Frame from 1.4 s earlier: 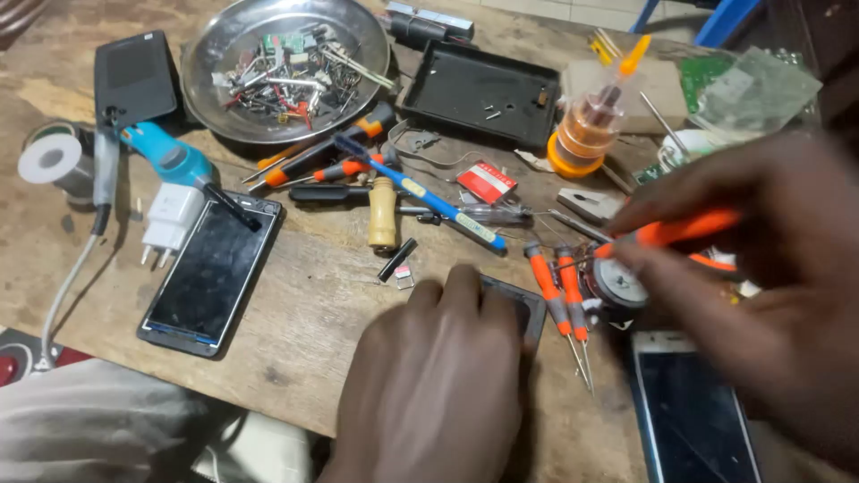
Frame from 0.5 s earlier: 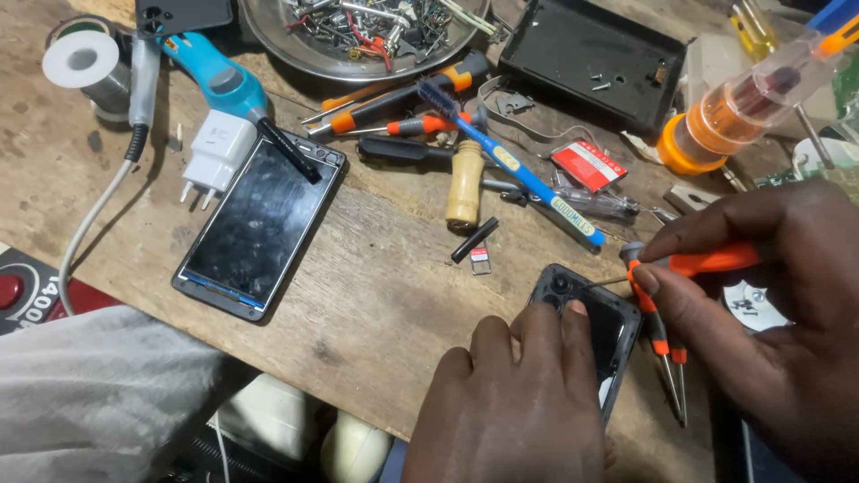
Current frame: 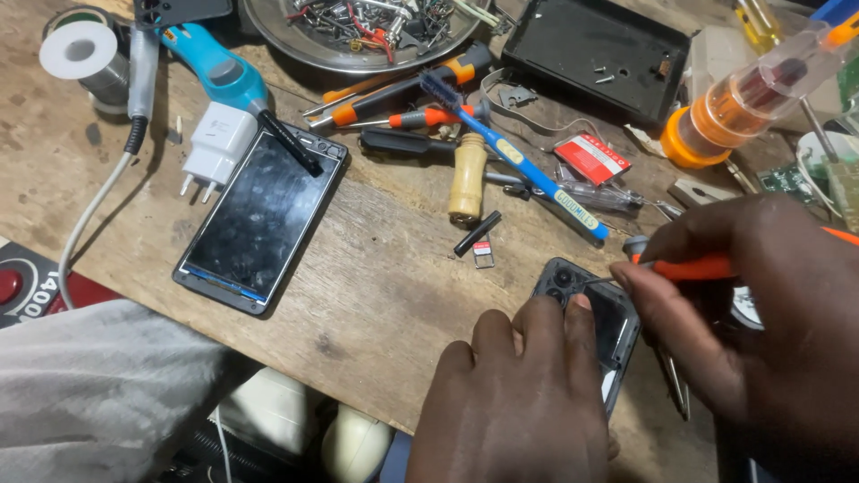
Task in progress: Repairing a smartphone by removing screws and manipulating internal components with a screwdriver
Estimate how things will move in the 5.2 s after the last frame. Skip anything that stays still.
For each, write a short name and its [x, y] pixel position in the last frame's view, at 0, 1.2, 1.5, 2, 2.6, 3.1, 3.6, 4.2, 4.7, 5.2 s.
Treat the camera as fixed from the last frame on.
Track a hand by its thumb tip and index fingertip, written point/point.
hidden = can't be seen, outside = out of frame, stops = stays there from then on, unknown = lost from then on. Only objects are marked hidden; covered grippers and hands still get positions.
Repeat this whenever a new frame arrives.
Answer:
orange-handled precision screwdriver: [682, 270] [665, 251] [659, 261] [666, 254] [668, 262] [667, 259] [687, 250] [696, 246] [743, 247] outside
left hand: [573, 347]/[574, 291] [577, 355]/[566, 320] [607, 416]/[576, 289] [590, 320]/[579, 318] [592, 316]/[580, 316] [594, 322]/[577, 313] [599, 316]/[577, 321] [596, 324]/[579, 313] [581, 342]/[570, 338] [821, 312]/[790, 322]
right hand: [635, 280]/[670, 247] [592, 262]/[667, 235] [630, 285]/[634, 254] [622, 277]/[667, 238] [638, 290]/[651, 248] [632, 291]/[647, 243] [645, 275]/[675, 239] [646, 274]/[689, 228] [692, 270]/[720, 229] outside

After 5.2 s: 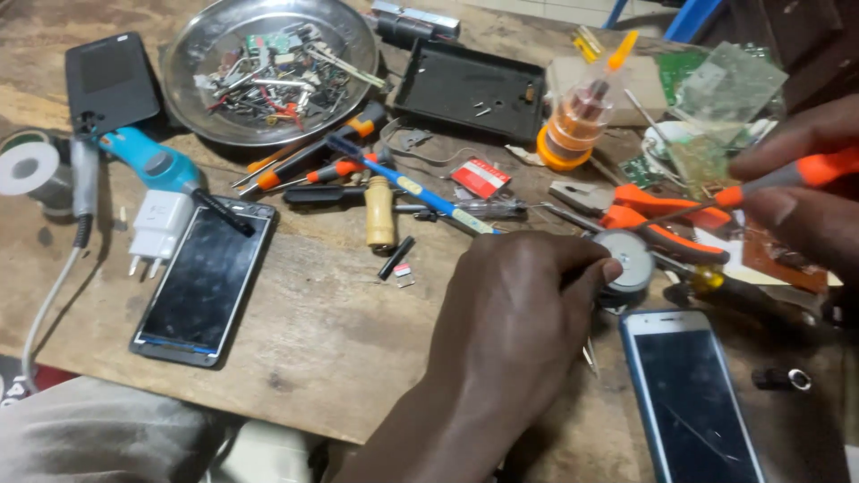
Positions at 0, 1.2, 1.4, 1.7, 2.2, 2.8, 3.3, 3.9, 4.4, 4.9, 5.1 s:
orange-handled precision screwdriver: [778, 178] [530, 249] [528, 251] [529, 255] [518, 257] [517, 259] [510, 272] [524, 252] stops
left hand: [615, 266]/[610, 278] [455, 327]/[454, 320] [453, 319]/[455, 325] [448, 310]/[459, 343] [456, 321]/[458, 340] [462, 315]/[457, 323] stops
right hand: [770, 190]/[760, 169] [501, 271]/[507, 244] [499, 271]/[509, 242] [484, 280]/[527, 238] [483, 280]/[527, 244] [483, 280]/[510, 251] [501, 285]/[499, 276] [491, 276]/[520, 240] [504, 286]/[503, 248] [497, 280]/[508, 252] [494, 281]/[512, 251]

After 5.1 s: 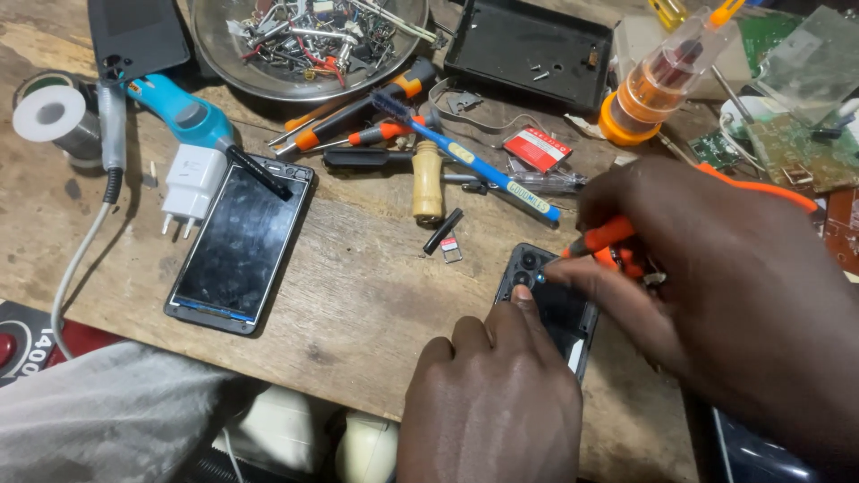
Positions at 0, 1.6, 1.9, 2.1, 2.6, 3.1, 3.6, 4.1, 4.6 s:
orange-handled precision screwdriver: [601, 237] outside outside [682, 230] [605, 228] [601, 224] [572, 226] [580, 215] [582, 214]
black smartphone with back cover removed: [554, 318] [516, 344] [516, 344] [534, 335] [522, 341] [528, 341] [524, 349] stops
left hand: [525, 304]/[516, 309] [728, 265]/[710, 258] [644, 308]/[624, 316] [638, 351]/[619, 320] [590, 333]/[584, 333] [588, 341]/[587, 320] [588, 369]/[582, 306] [590, 356]/[587, 312] [590, 361]/[589, 319]
right hand: [567, 263]/[591, 231] outside [781, 206]/[779, 180] [650, 236]/[658, 212] [574, 240]/[580, 225] [565, 241]/[579, 228] [555, 263]/[562, 236] [538, 232]/[577, 196] [538, 237]/[587, 190]

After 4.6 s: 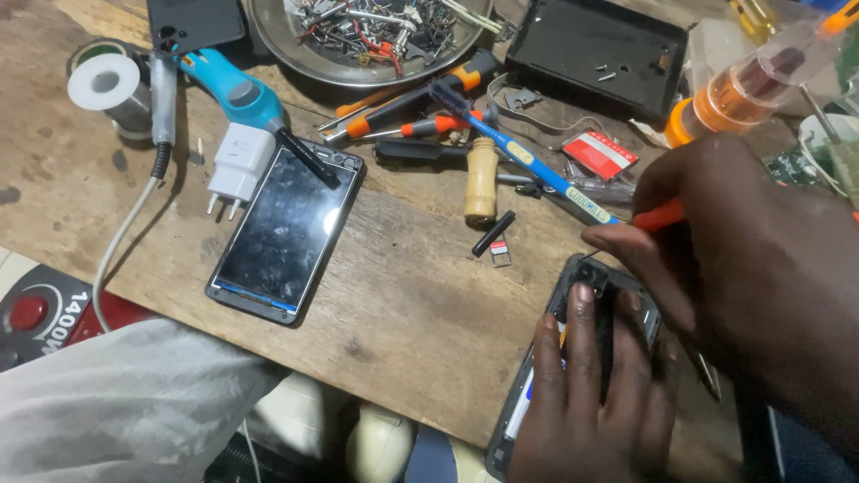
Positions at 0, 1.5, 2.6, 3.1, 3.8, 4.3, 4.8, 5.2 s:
orange-handled precision screwdriver: [654, 219] [627, 242] [648, 240] [653, 236] [665, 236] [671, 237] [674, 225] [681, 225]
black smartphone with back cover removed: [585, 358] [592, 361] [598, 363] [601, 364] [607, 365] stops
left hand: [659, 378]/[653, 332] [662, 385]/[666, 337] [667, 391]/[655, 364] [670, 389]/[679, 338] [684, 389]/[683, 345] [682, 386]/[685, 334] [683, 389]/[684, 342] [684, 385]/[683, 348]
right hand: [602, 239]/[660, 193] [647, 287]/[626, 239] [622, 274]/[642, 225] [642, 275]/[643, 224] [661, 262]/[650, 226] [658, 267]/[643, 235] [640, 249]/[664, 205] [653, 253]/[661, 211]

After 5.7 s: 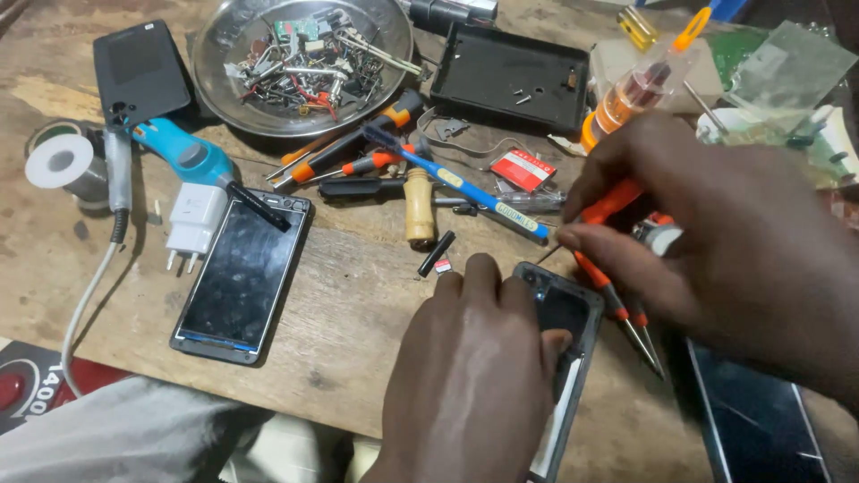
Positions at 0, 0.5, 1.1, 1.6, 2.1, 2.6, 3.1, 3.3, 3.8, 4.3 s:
orange-handled precision screwdriver: [601, 209] [581, 212] [579, 214] [579, 219] [640, 193] outside [610, 236] [574, 244] [565, 246] [560, 266]
black smartphone with back cover removed: [553, 356] [550, 357] [549, 358] [550, 363] [549, 377] [549, 377] [534, 372] [522, 369] [513, 366] [515, 368]
left hand: [568, 346]/[524, 308] [554, 347]/[511, 314] [537, 341]/[510, 313] [532, 331]/[510, 316] [541, 265]/[550, 266] [692, 253]/[677, 265] [607, 381]/[598, 354] [596, 364]/[587, 350] [579, 365]/[570, 342] [585, 374]/[570, 334]
right hand: [572, 239]/[585, 200] [555, 246]/[565, 205] [557, 250]/[566, 206] [555, 257]/[557, 219] [606, 228]/[645, 165] [832, 124]/[822, 117] [588, 262]/[587, 233] [557, 265]/[551, 240] [544, 269]/[551, 236] [554, 287]/[551, 260]

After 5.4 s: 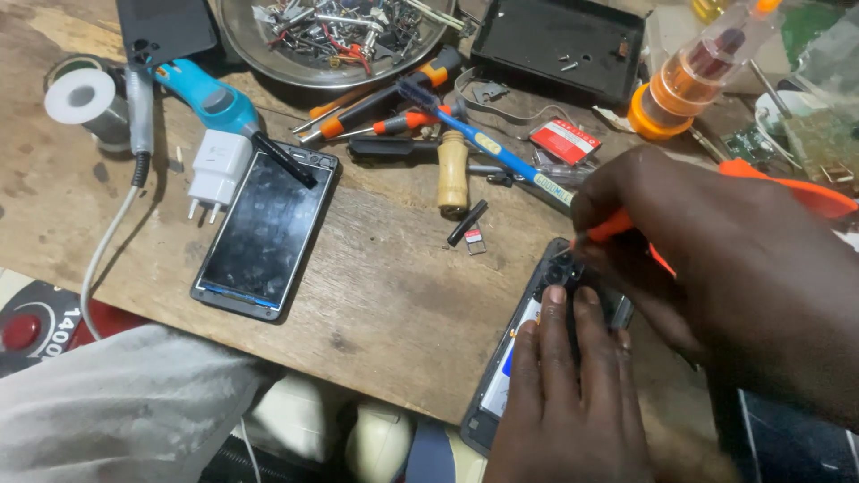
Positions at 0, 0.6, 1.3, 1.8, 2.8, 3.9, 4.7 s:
orange-handled precision screwdriver: [607, 229] [610, 221] [609, 223] [615, 225] [639, 199] outside [726, 333]
black smartphone with back cover removed: [553, 342] [547, 343] [551, 342] [551, 342] [573, 356] [521, 345] [556, 384]
left hand: [624, 347]/[614, 321] [622, 340]/[612, 315] [621, 346]/[616, 320] [625, 343]/[620, 328] [559, 321]/[519, 301] [763, 241]/[739, 243] outside/[525, 353]
right hand: [600, 257]/[592, 217] [574, 249]/[612, 200] [566, 262]/[600, 211] [605, 254]/[593, 219] [593, 240]/[618, 190] outside [668, 372]/[710, 303]

